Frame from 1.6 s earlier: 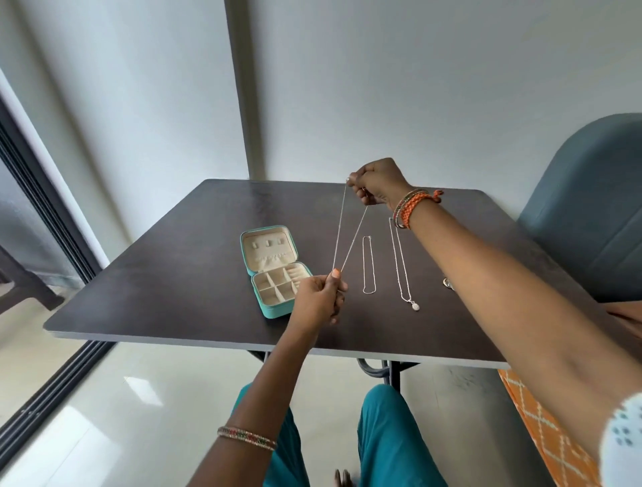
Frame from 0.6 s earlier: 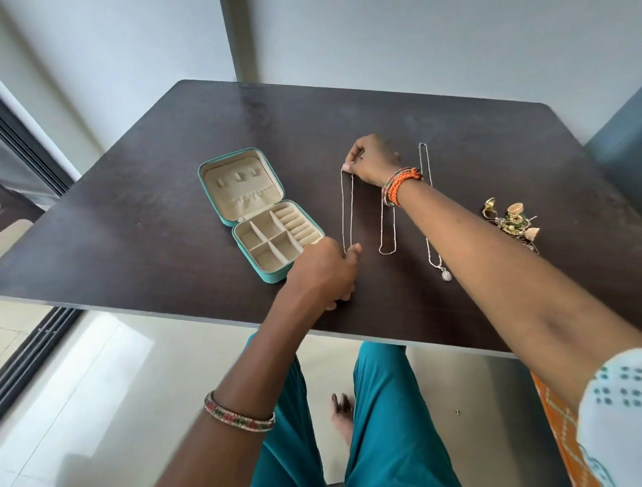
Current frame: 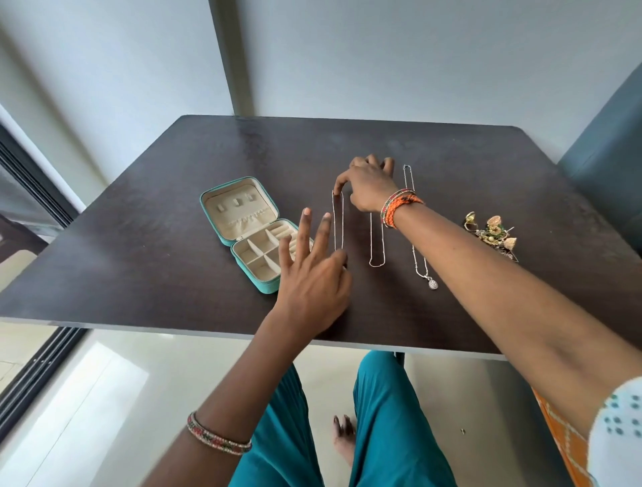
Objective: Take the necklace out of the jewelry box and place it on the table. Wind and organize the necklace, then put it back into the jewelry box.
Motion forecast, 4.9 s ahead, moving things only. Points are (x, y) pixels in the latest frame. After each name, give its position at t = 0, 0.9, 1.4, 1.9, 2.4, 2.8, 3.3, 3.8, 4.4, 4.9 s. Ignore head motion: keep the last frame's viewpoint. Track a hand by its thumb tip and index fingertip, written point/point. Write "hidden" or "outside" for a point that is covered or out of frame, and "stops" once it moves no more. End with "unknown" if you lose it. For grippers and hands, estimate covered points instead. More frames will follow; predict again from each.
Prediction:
long silver necklace with oval pendant: (416, 233) (416, 233) (416, 233) (416, 233) (416, 233) (416, 233) (416, 233) (417, 228) (439, 248) (568, 452)
left hand: (346, 265)/(340, 267) (347, 270)/(345, 248) (354, 284)/(340, 253) (356, 288)/(343, 262) (352, 202)/(370, 198) (375, 169)/(387, 170) (374, 161)/(386, 166) (377, 152)/(391, 146) (427, 141)/(431, 154) (405, 156)/(427, 194)
right hand: (359, 188)/(336, 193) (365, 186)/(339, 189) (365, 187)/(339, 189) (362, 183)/(339, 183) (436, 133)/(402, 138) (443, 160)/(427, 161) (410, 165)/(404, 165) (420, 154)/(419, 170) (444, 125)/(434, 138) (521, 35)/(504, 47)

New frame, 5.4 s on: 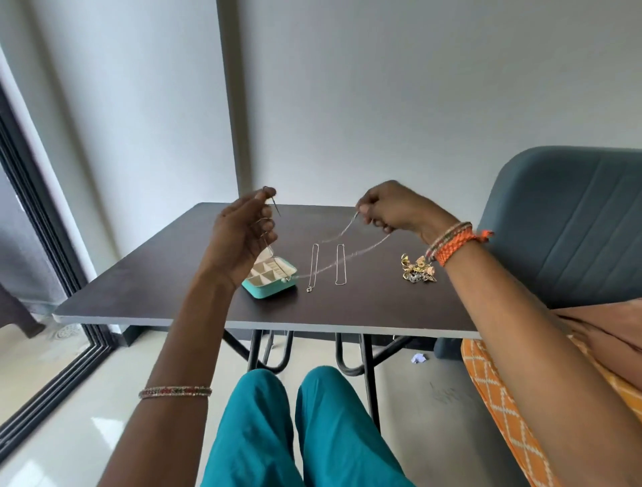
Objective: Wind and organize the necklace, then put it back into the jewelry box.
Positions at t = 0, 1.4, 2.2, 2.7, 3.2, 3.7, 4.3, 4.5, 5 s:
long silver necklace with oval pendant: (323, 246) (270, 280) (293, 290) (312, 299) (307, 302) (305, 292) (278, 262) (273, 259) (259, 265)
left hand: (266, 196)/(276, 193) (258, 240)/(258, 231) (270, 261)/(257, 247) (310, 272)/(318, 275) (279, 254)/(280, 241) (301, 267)/(288, 230) (278, 236)/(280, 225) (279, 235)/(281, 218) (257, 244)/(249, 224)
right hand: (362, 209)/(358, 215) (300, 267)/(307, 273) (314, 275)/(309, 291) (307, 281)/(313, 288) (333, 273)/(327, 281) (303, 278)/(307, 284) (289, 242)/(294, 249) (290, 231)/(284, 225) (262, 244)/(259, 240)

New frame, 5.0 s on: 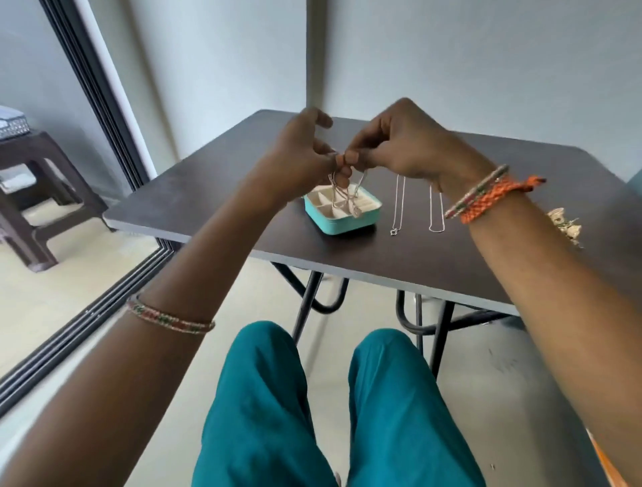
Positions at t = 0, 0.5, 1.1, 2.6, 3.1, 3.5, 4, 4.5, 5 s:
long silver necklace with oval pendant: (346, 189) (323, 157) (318, 161) (332, 148) (336, 141) (344, 141) (377, 147) (381, 187) (390, 150)
teal jewelry box: (340, 202) (340, 202) (331, 177) (345, 194) stops
left hand: (340, 158)/(331, 127) (277, 151)/(280, 155) (312, 175)/(305, 164) (334, 167)/(332, 170) (321, 164)/(318, 169) (298, 145)/(307, 142) (354, 115)/(377, 119) (383, 134)/(391, 144) (385, 161)/(387, 168)
right hand: (346, 159)/(342, 153) (319, 135)/(321, 144) (314, 143)/(312, 144) (326, 118)/(326, 115) (350, 107)/(349, 99) (359, 116)/(362, 105) (393, 122)/(384, 111) (386, 129)/(378, 137) (395, 135)/(381, 116)

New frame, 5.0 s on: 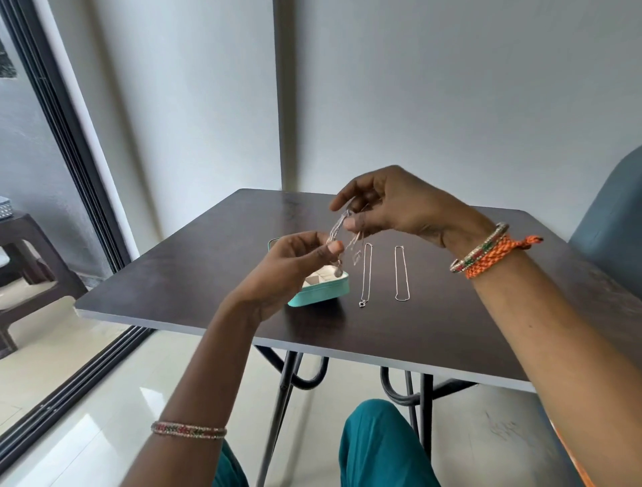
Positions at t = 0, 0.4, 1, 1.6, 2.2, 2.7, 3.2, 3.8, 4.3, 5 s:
long silver necklace with oval pendant: (344, 238) (336, 230) (321, 213) (315, 297) (341, 311) (340, 301) (316, 308) (348, 348) (349, 346) (324, 337)
left hand: (340, 248)/(344, 252) (326, 252)/(329, 248) (292, 196)/(299, 210) (338, 204)/(347, 221) (250, 206)/(279, 215) (355, 231)/(375, 262) (266, 264)/(263, 268) (330, 289)/(334, 277) (327, 294)/(352, 300) (325, 264)/(349, 289)
right hand: (347, 225)/(334, 210) (346, 207)/(357, 183) (365, 188)/(364, 178) (332, 240)/(321, 229) (369, 257)/(371, 278) (355, 230)/(358, 254) (347, 320)/(346, 319) (339, 324)/(335, 333) (340, 316)/(334, 318) (332, 338)/(330, 325)

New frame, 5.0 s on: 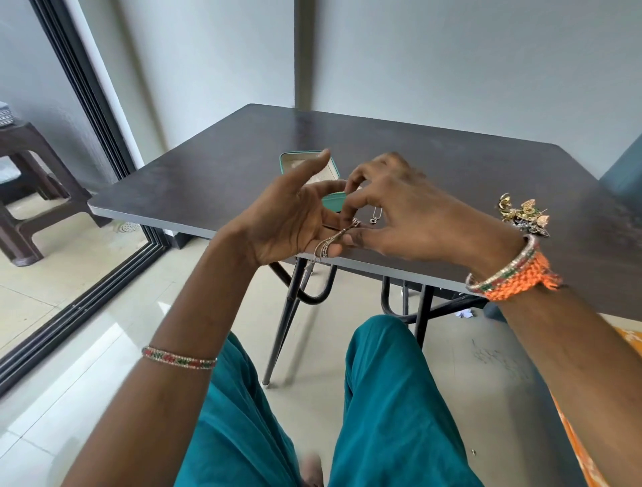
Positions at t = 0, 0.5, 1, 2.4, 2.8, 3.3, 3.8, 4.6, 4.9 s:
long silver necklace with oval pendant: (335, 239) (317, 164) (300, 133) (300, 159) (300, 159) (300, 162) (299, 161) (302, 166) (302, 171)
left hand: (342, 161)/(364, 195) (299, 156)/(300, 150) (252, 145)/(263, 140) (283, 127)/(293, 139) (291, 138)/(293, 135) (293, 149)/(290, 140) (293, 145)/(289, 139) (300, 140)/(292, 139) (293, 144)/(292, 145)
right hand: (343, 240)/(342, 229) (324, 141)/(314, 144) (298, 112)/(300, 111) (301, 137)/(300, 140) (303, 132)/(301, 133) (301, 140)/(300, 139) (300, 136)/(313, 121) (294, 133)/(321, 123) (299, 145)/(321, 127)

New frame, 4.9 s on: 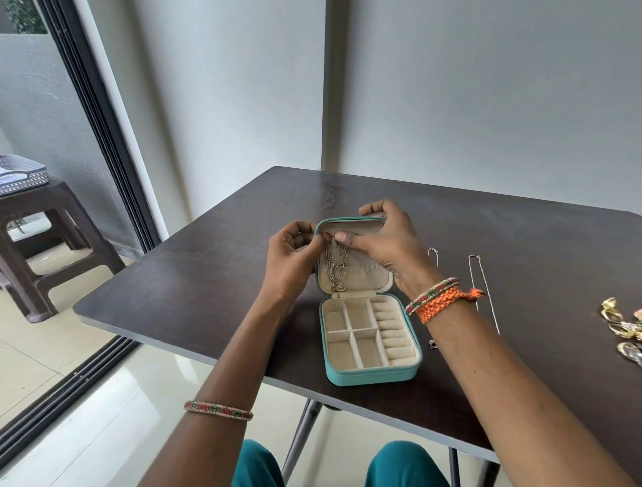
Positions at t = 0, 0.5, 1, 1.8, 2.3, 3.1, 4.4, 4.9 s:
long silver necklace with oval pendant: (336, 266) (337, 269) (313, 248) (312, 257) (323, 263) stops
plain short silver chain: (483, 293) (483, 293) (483, 293) (483, 293) (483, 293) (483, 293) (496, 299) (518, 266)
teal jewelry box: (365, 302) (366, 305) (336, 278) (338, 289) (342, 292) (344, 287) stops
left hand: (325, 234)/(324, 236) (326, 241)/(322, 235) (308, 223)/(305, 215) (298, 223)/(305, 229) (310, 237)/(318, 248) (489, 208)/(511, 204) (463, 230)/(473, 232) (487, 210)/(499, 233)
right hand: (333, 235)/(359, 213) (337, 241)/(360, 214) (359, 219)/(358, 188) (328, 262)/(318, 266) (368, 227)/(358, 232) (484, 253)/(475, 253) (508, 244)/(502, 236) (537, 220)/(535, 218)

